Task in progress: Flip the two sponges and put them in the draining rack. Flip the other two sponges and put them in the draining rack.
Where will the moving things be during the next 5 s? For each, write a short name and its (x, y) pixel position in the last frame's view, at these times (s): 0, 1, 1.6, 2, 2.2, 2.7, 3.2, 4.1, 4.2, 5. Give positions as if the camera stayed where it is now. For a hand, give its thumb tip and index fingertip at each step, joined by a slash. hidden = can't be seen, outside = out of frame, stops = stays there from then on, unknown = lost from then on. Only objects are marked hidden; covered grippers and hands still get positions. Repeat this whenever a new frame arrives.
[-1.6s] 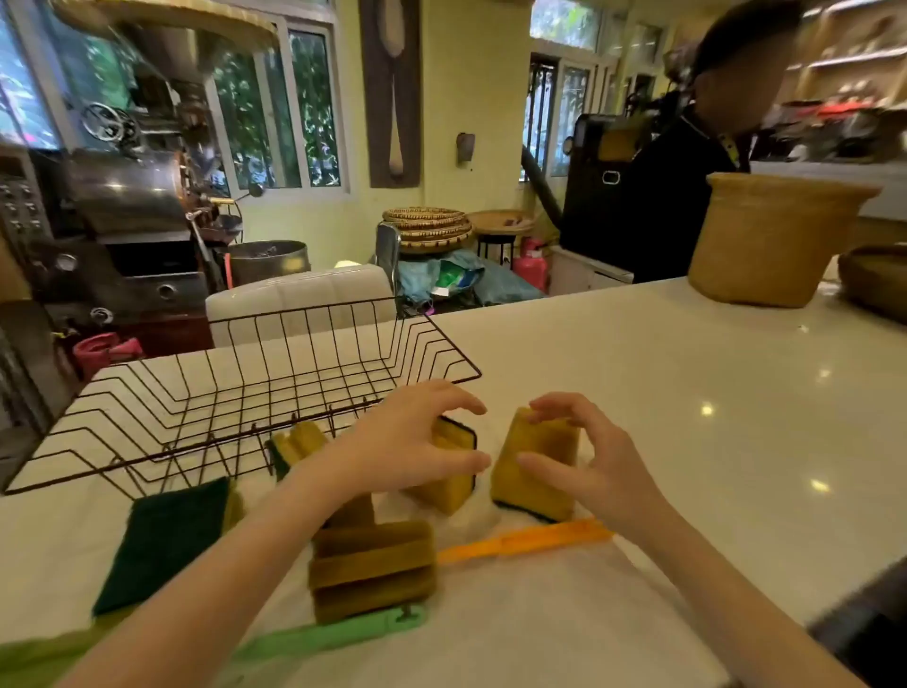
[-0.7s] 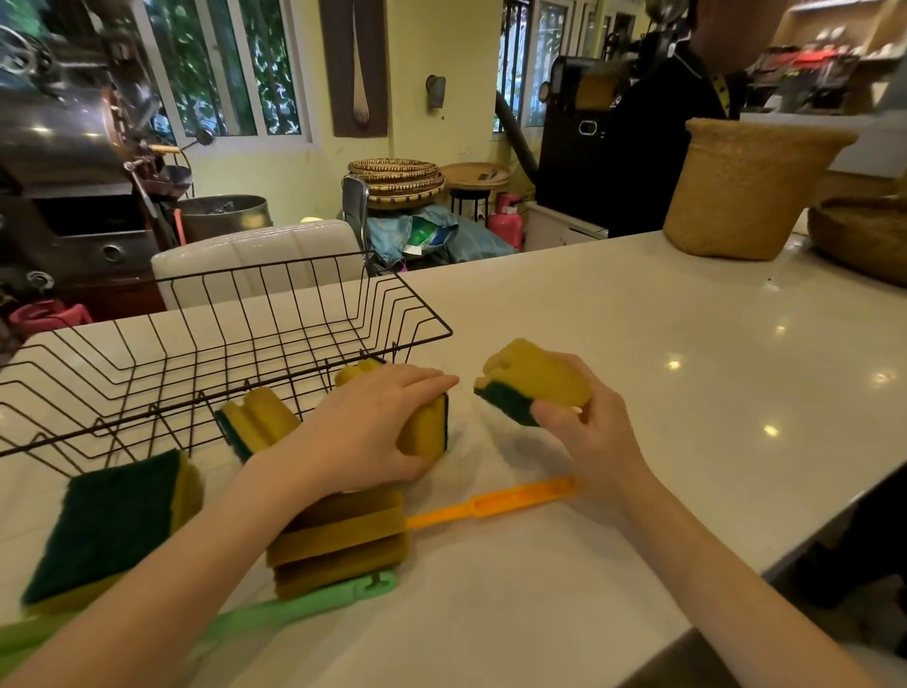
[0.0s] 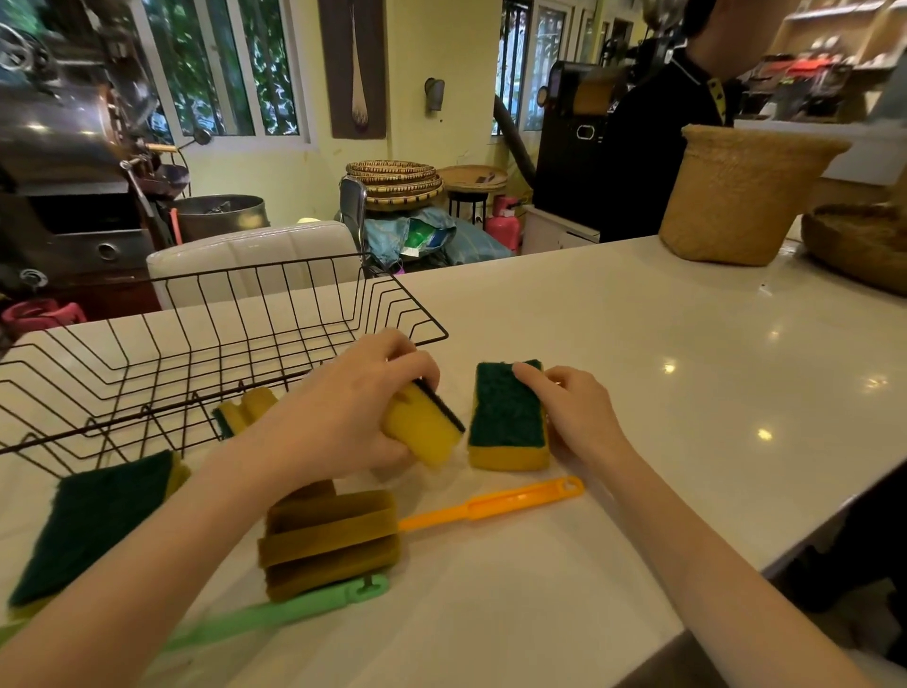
yellow and green sponge: (507, 414) (506, 429) (544, 395) (476, 282) (408, 250) (328, 289) (333, 323) (320, 321) stops
yellow and green sponge: (421, 420) (436, 431) (450, 400) (371, 282) (309, 255) (264, 329) (278, 334) (259, 338) stops
yellow and green sponge: (248, 416) (248, 416) (248, 416) (248, 416) (248, 416) (248, 416) (248, 416) (248, 416) (248, 416) (230, 487)
left hand: (429, 449)/(453, 383) (435, 471)/(430, 433) (442, 438)/(450, 393) (369, 322)/(369, 272) (309, 289)/(312, 238) (273, 350)/(269, 313) (288, 352)/(286, 318) (182, 428)/(206, 326) (167, 471)/(190, 384) (133, 580)/(149, 468)
right hand: (511, 359)/(516, 397) (485, 457)/(487, 397) (541, 432)/(511, 360) (477, 320)/(448, 245) (413, 286)/(390, 213) (336, 318)/(312, 265) (337, 345)/(313, 304) (200, 380)/(242, 365) (178, 414)/(245, 392) (206, 453)/(243, 457)

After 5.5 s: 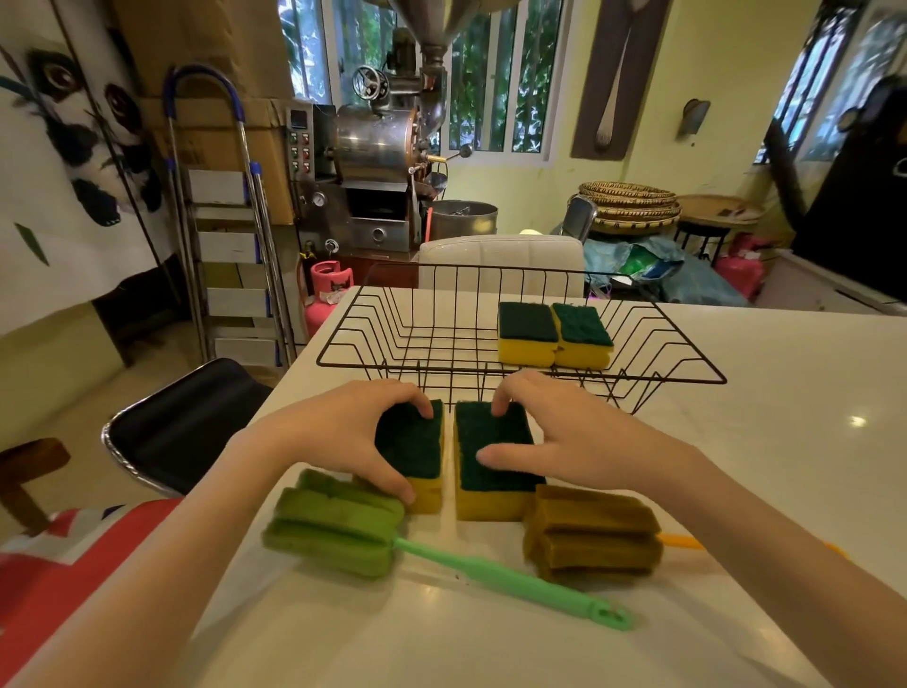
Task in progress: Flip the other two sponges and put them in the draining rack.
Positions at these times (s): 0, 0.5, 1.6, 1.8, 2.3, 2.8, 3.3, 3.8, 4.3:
yellow and green sponge: (412, 452) (409, 438) (445, 281) (433, 300) (421, 328) (423, 326) (423, 329) (423, 302) (421, 302)
yellow and green sponge: (495, 458) (503, 443) (521, 277) (502, 279) (471, 308) (469, 323) (469, 327) stops
left hand: (421, 490)/(447, 411) (420, 474)/(449, 396) (450, 295)/(459, 240) (440, 319)/(449, 271) (429, 341)/(436, 301) (431, 341)/(437, 309) (430, 343)/(440, 313) (459, 359)/(482, 314) (454, 350)/(479, 318)
right hand: (474, 448)/(480, 409) (500, 486)/(489, 413) (524, 282)/(529, 260) (504, 281)/(511, 259) (470, 326)/(467, 291) (465, 336)/(461, 305) (471, 353)/(466, 319) (507, 361)/(497, 296) (507, 357)/(498, 302)

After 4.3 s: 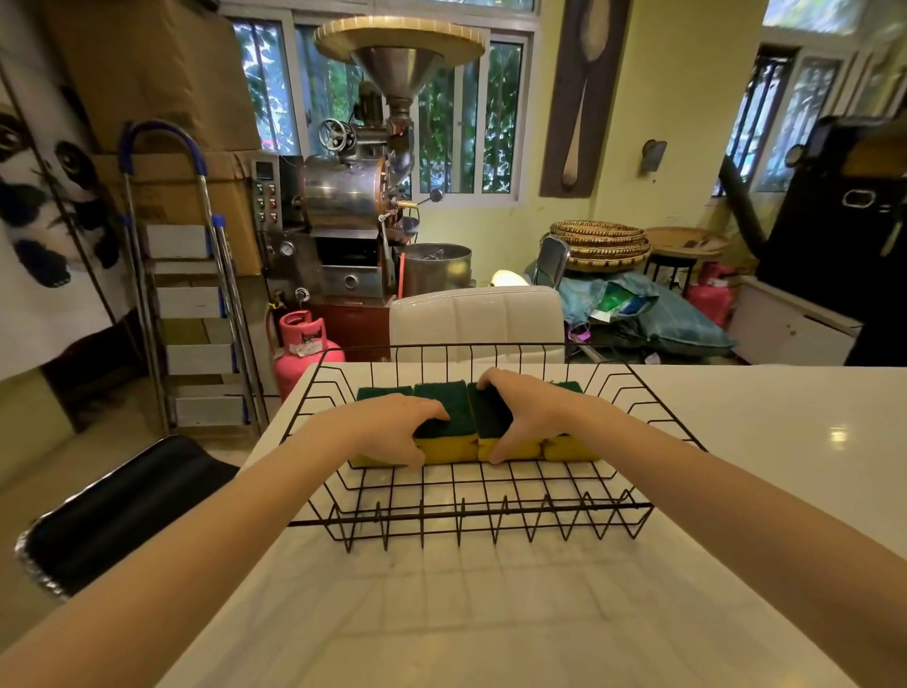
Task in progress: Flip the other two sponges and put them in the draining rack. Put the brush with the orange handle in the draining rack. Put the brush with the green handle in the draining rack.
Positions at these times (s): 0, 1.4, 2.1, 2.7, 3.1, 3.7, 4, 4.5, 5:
yellow and green sponge: (383, 403) (387, 422) stops
orange-handled sponge brush: hidden outside (686, 585) (466, 456) (451, 480) (437, 492) (470, 516) stops
left hand: (425, 457)/(453, 411) outside (557, 526)/(587, 421) (402, 442)/(419, 383) (394, 473)/(400, 435) (405, 474)/(401, 457) (405, 474)/(403, 435) (402, 571)/(418, 439) outside/(358, 668)
right hand: (488, 457)/(475, 387) outside (694, 506)/(685, 471) (520, 434)/(523, 428) (511, 464)/(503, 460) (492, 478)/(491, 476) (486, 460)/(474, 436) outside/(387, 523) outside

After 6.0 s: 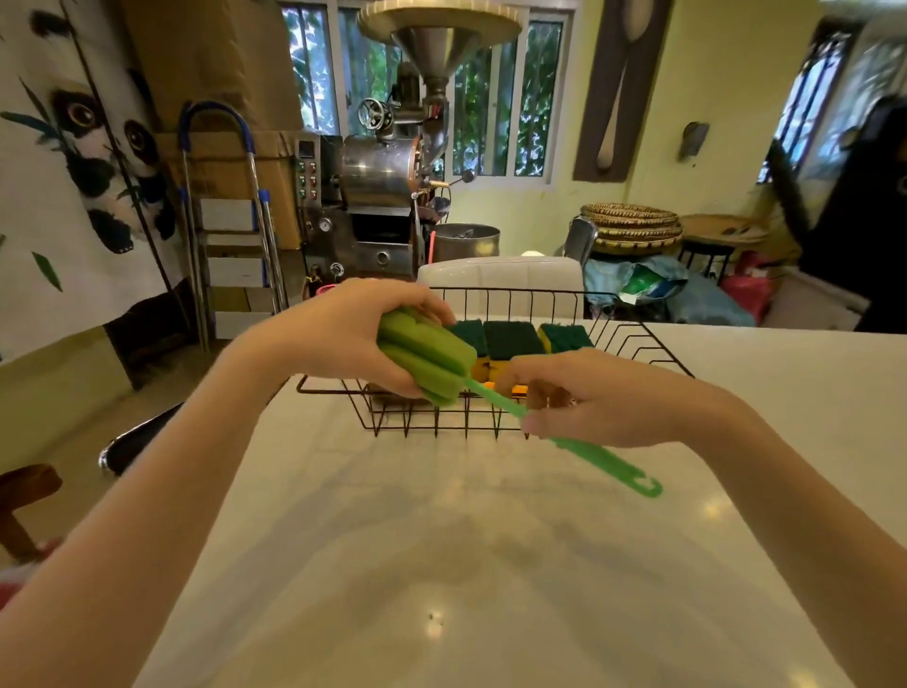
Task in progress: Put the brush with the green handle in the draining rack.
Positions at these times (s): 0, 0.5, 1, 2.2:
green-handled sponge brush: (496, 399) (592, 255) (551, 307) (519, 411)
left hand: (431, 390)/(466, 315) (530, 270)/(541, 253) (474, 347)/(498, 342) (476, 384)/(461, 408)
right hand: (507, 415)/(482, 400) (564, 285)/(566, 262) (531, 332)/(525, 332) (585, 371)/(552, 385)

